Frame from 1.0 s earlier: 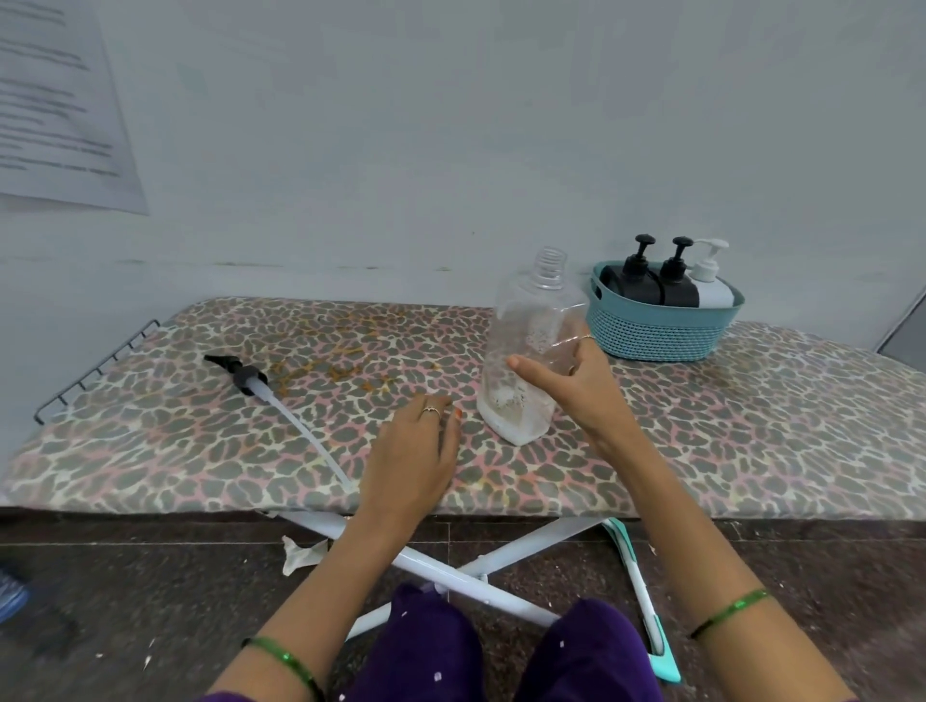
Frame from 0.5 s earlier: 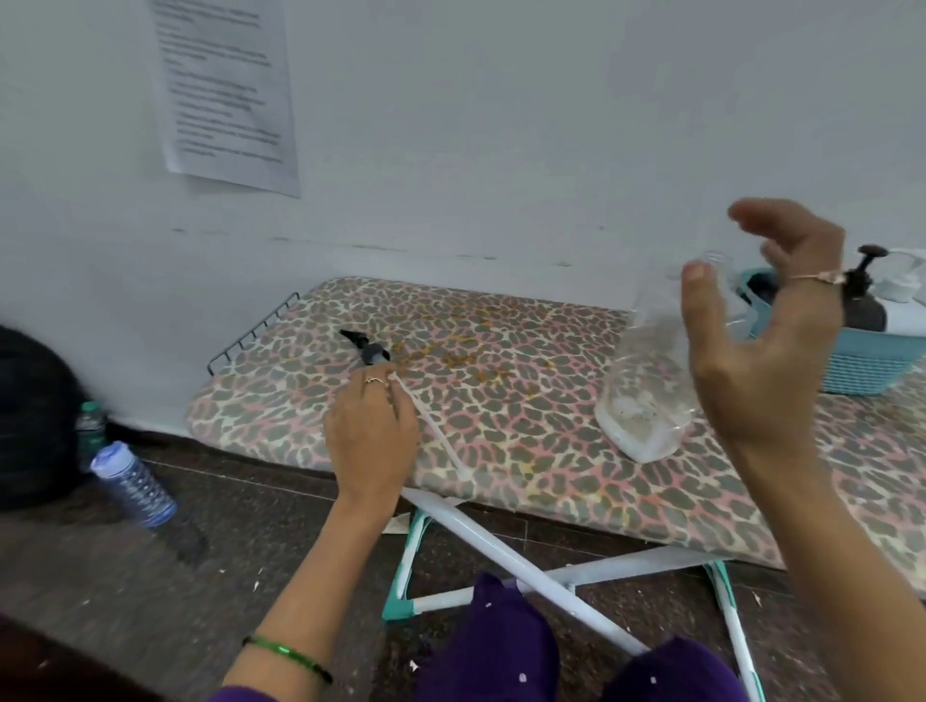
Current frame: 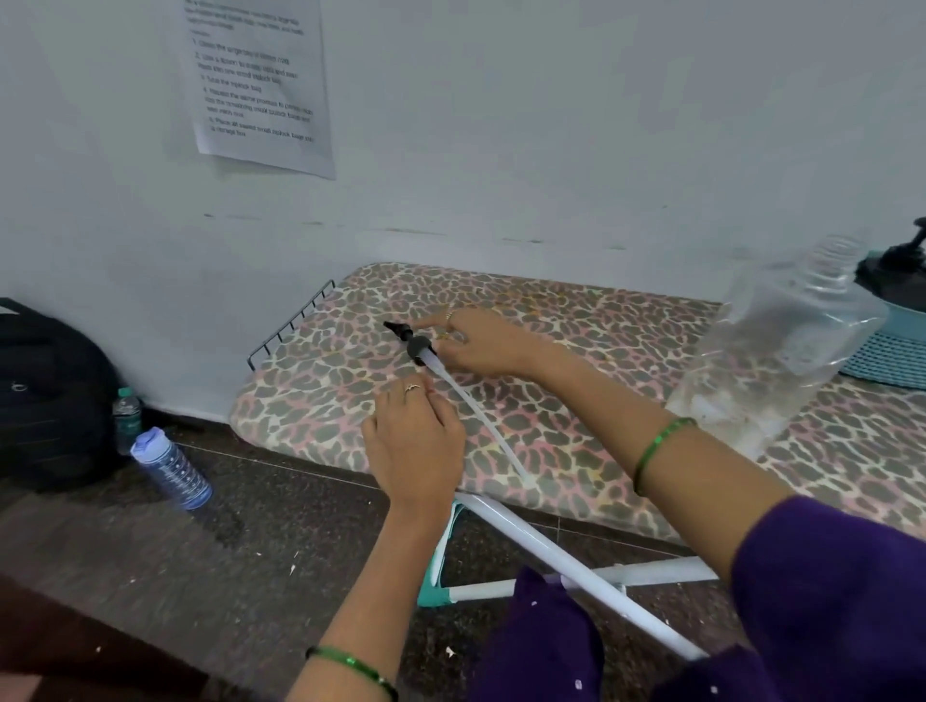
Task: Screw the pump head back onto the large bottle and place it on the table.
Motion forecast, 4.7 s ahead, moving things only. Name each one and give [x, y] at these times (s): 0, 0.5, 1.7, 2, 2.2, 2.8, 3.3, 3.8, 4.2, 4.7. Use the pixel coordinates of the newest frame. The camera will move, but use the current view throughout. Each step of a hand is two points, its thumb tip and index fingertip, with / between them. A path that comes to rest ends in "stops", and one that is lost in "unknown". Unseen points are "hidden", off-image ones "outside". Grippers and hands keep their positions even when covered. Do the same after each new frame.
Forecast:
black pump head with tube: [420, 349] [452, 325] hidden hidden outside outside [819, 240] [829, 249] stops
right hand: [436, 340]/[413, 324] [436, 328]/[433, 317] unknown

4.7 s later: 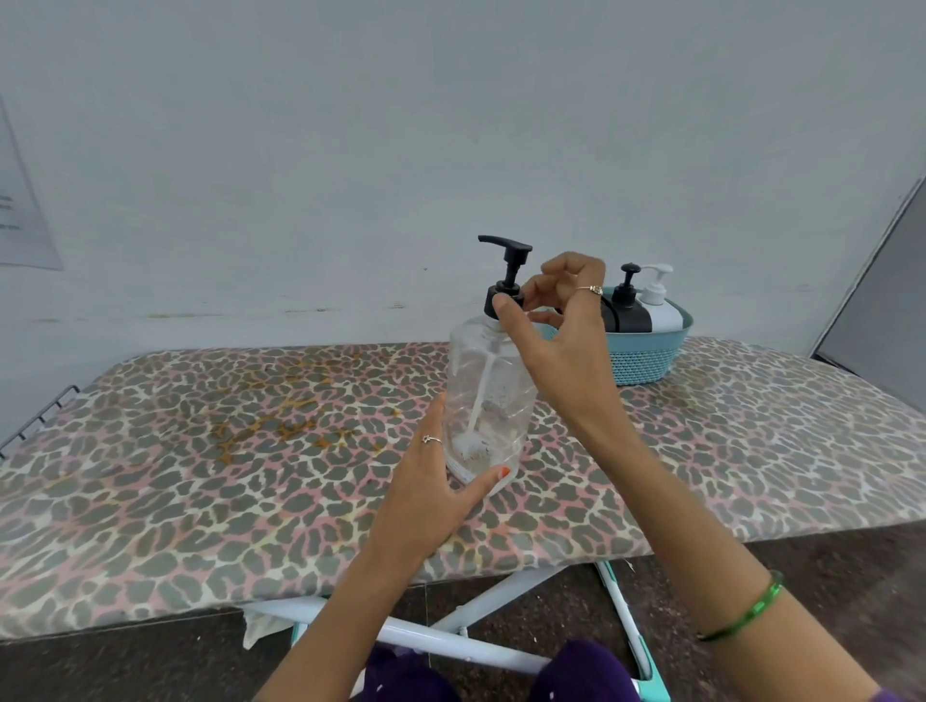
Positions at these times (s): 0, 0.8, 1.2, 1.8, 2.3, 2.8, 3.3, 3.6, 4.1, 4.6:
right hand: [494, 298]/[536, 267] [497, 312]/[488, 278] [476, 307]/[513, 286] [482, 318]/[508, 290] [481, 317]/[508, 293] [492, 325]/[485, 288] [487, 318]/[477, 281] [493, 324]/[480, 291] [483, 311]/[478, 281] [464, 420]/[513, 367]

